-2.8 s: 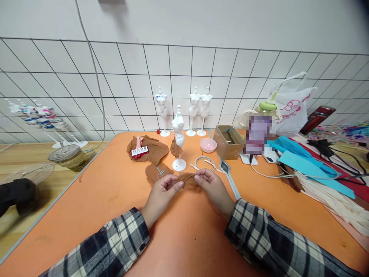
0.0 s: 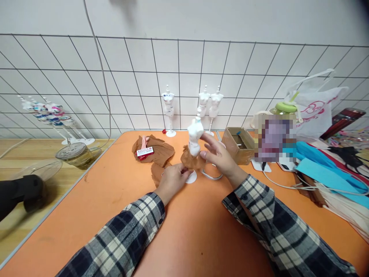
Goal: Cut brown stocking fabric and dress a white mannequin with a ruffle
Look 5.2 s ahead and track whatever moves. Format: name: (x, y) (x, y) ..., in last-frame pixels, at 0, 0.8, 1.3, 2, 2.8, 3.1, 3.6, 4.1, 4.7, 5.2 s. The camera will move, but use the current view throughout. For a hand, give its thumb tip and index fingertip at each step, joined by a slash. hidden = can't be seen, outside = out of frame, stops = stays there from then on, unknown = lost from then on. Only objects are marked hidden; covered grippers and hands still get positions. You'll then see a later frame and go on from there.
gathered brown fabric ruffle: (192, 161) (188, 159) (188, 159) (180, 159) (185, 149) stops
small white mannequin on a stand: (194, 145) (190, 144) (190, 143) (181, 142) (186, 134) stops
flat square of brown stocking fabric: (157, 174) (157, 174) (157, 174) (157, 174) (157, 174) (164, 177) (172, 191) (174, 188) (175, 186) (181, 188)
small metal scissors: (166, 176) (166, 176) (166, 176) (166, 176) (166, 176) (166, 176) (171, 185) (173, 180) (168, 182) (161, 170)
right hand: (200, 152)/(198, 136) (193, 161)/(197, 150) (191, 165)/(195, 149) (192, 171)/(191, 162) (185, 182)/(185, 167) (185, 199)/(179, 187) (181, 204)/(173, 191) (180, 206)/(175, 190) (182, 206)/(177, 190) (187, 193)/(193, 190)

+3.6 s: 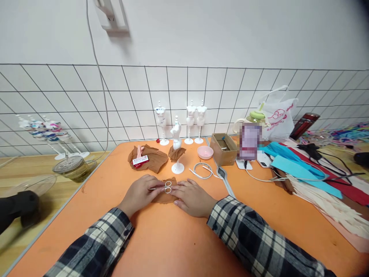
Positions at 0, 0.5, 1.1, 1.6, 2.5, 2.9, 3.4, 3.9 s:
flat square of brown stocking fabric: (166, 192) (168, 188) (169, 186) (175, 188) stops
small metal scissors: (165, 187) (166, 184) (162, 186) (156, 176) (143, 158) (152, 164) stops
left hand: (164, 189)/(166, 185) (165, 188)/(165, 187) (159, 190)/(165, 187) (149, 186)/(150, 186) (140, 161)/(139, 160) (150, 175)/(157, 169) (163, 181)/(170, 179) (194, 175)/(193, 175)
right hand: (174, 204)/(167, 193) (174, 206)/(169, 192) (175, 206)/(171, 192) (180, 194)/(186, 191) (182, 195)/(183, 193) (184, 188)/(180, 187) (199, 177)/(200, 176) (198, 179)/(198, 179)

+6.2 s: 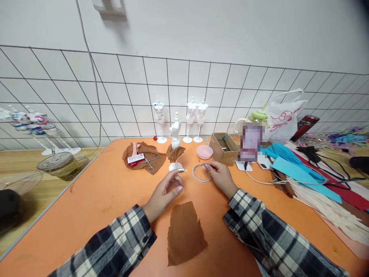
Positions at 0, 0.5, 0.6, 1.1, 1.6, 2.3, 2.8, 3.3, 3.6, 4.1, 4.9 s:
flat square of brown stocking fabric: (186, 233) (183, 227) (183, 225) (183, 221) (182, 214) (176, 201) stops
short strip of white tape: (182, 170) (194, 183) (191, 180) (192, 181) (190, 178) (175, 176) (182, 187) (186, 187) (188, 190) (183, 187) (182, 187)
left hand: (181, 183)/(183, 171) (197, 222)/(197, 185) (194, 213)/(194, 181) (193, 210)/(194, 181) (188, 205)/(191, 178) (176, 192)/(177, 179) (175, 191)/(181, 188) (187, 200)/(188, 202) (187, 198)/(192, 198) (185, 195)/(191, 195) (184, 194)/(187, 198)
right hand: (204, 165)/(200, 166) (203, 174)/(197, 172) (204, 177)/(197, 168) (203, 178)/(199, 171) (202, 174)/(202, 162) (190, 196)/(186, 196) (187, 193)/(185, 192) (196, 179)/(196, 181) (192, 184)/(193, 187) (186, 192)/(184, 193) (187, 196)/(178, 194)

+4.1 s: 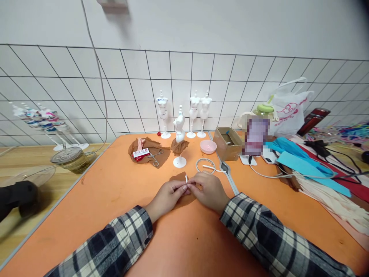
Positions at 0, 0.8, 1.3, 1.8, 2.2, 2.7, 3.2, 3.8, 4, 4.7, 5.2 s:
short strip of white tape: (187, 180) (186, 180) (185, 180) (184, 178) (187, 181) (186, 182) (187, 188) (189, 182) (187, 186) (185, 180) (187, 188)
left hand: (189, 187)/(195, 188) (188, 187)/(192, 190) (189, 187)/(193, 189) (187, 181)/(191, 186) (190, 188)/(195, 191) (189, 185)/(193, 193) (190, 190)/(190, 200) (190, 188)/(195, 192) (188, 189)/(191, 197) (189, 188)/(192, 195) (188, 192)/(189, 201)

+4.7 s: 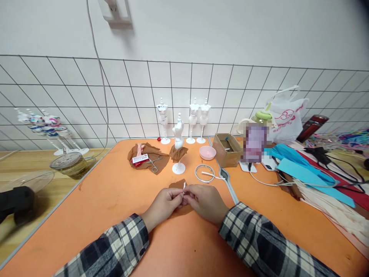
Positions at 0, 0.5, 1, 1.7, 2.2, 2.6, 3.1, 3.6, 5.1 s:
short strip of white tape: (184, 188) (186, 196) (185, 187) (188, 191) (189, 187) (187, 194) stops
left hand: (188, 196)/(190, 204) (187, 200)/(188, 210) (188, 196)/(191, 203) (187, 199)/(190, 205) (177, 193)/(177, 200) (183, 197)/(185, 202) (186, 199)/(188, 205) (185, 198)/(188, 204) (183, 199)/(184, 205)
right hand: (188, 197)/(185, 196) (189, 197)/(190, 197) (189, 197)/(188, 197) (188, 195)/(189, 195) (197, 186)/(196, 187) (206, 159)/(206, 160) (235, 142)/(233, 141) (232, 144)/(234, 144) (189, 195)/(188, 196)

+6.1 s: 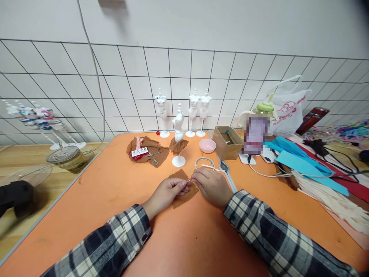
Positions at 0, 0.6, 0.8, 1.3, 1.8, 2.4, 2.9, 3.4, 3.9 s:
flat square of brown stocking fabric: (182, 189) (182, 189) (182, 189) (182, 189) (182, 189) (182, 189) (181, 178) (183, 181) (184, 182)
left hand: (189, 182)/(191, 188) (189, 189)/(191, 184) (192, 200)/(198, 191) (191, 203)/(198, 201) (190, 203)/(197, 200) (190, 202)/(198, 201) (184, 203)/(188, 198) (180, 196)/(181, 200) (183, 196)/(183, 194)
right hand: (195, 179)/(193, 181) (206, 171)/(204, 171) (214, 171)/(214, 173) (213, 177)/(208, 171) (212, 180)/(208, 169) (215, 170)/(213, 168) (202, 191)/(197, 191) (189, 197)/(189, 196) (192, 199)/(191, 194)

